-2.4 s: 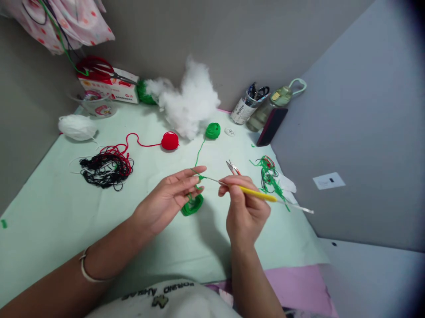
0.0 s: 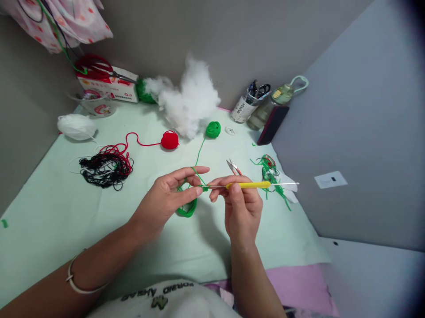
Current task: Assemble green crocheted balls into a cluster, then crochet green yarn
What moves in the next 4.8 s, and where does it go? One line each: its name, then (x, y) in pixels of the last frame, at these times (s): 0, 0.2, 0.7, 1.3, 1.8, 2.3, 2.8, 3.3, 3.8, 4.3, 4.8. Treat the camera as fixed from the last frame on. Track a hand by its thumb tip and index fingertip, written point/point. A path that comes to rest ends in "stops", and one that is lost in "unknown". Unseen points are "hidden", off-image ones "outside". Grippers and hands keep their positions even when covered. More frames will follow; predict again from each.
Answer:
yellow-handled crochet hook: (251, 185) (253, 204) (254, 190) (245, 193) (253, 189) (245, 207) (222, 220) (246, 187) (246, 178) (248, 183) (229, 239)
right hand: (233, 184)/(221, 185) (224, 196)/(213, 190) (230, 186)/(219, 184) (224, 186)/(214, 185) (232, 187)/(220, 185) (217, 195)/(208, 187) (213, 195)/(204, 187) (226, 184)/(216, 183) (233, 178)/(223, 181) (232, 183)/(221, 183) (210, 204)/(201, 197)

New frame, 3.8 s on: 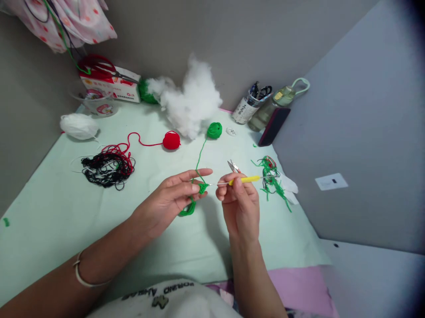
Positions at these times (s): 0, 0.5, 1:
yellow-handled crochet hook: (247, 179) (250, 184) (230, 239)
left hand: (203, 185)/(210, 171) (205, 186)/(206, 173) (205, 185)/(204, 163)
right hand: (235, 179)/(225, 182) (233, 183)/(222, 184) (211, 204)/(203, 198)

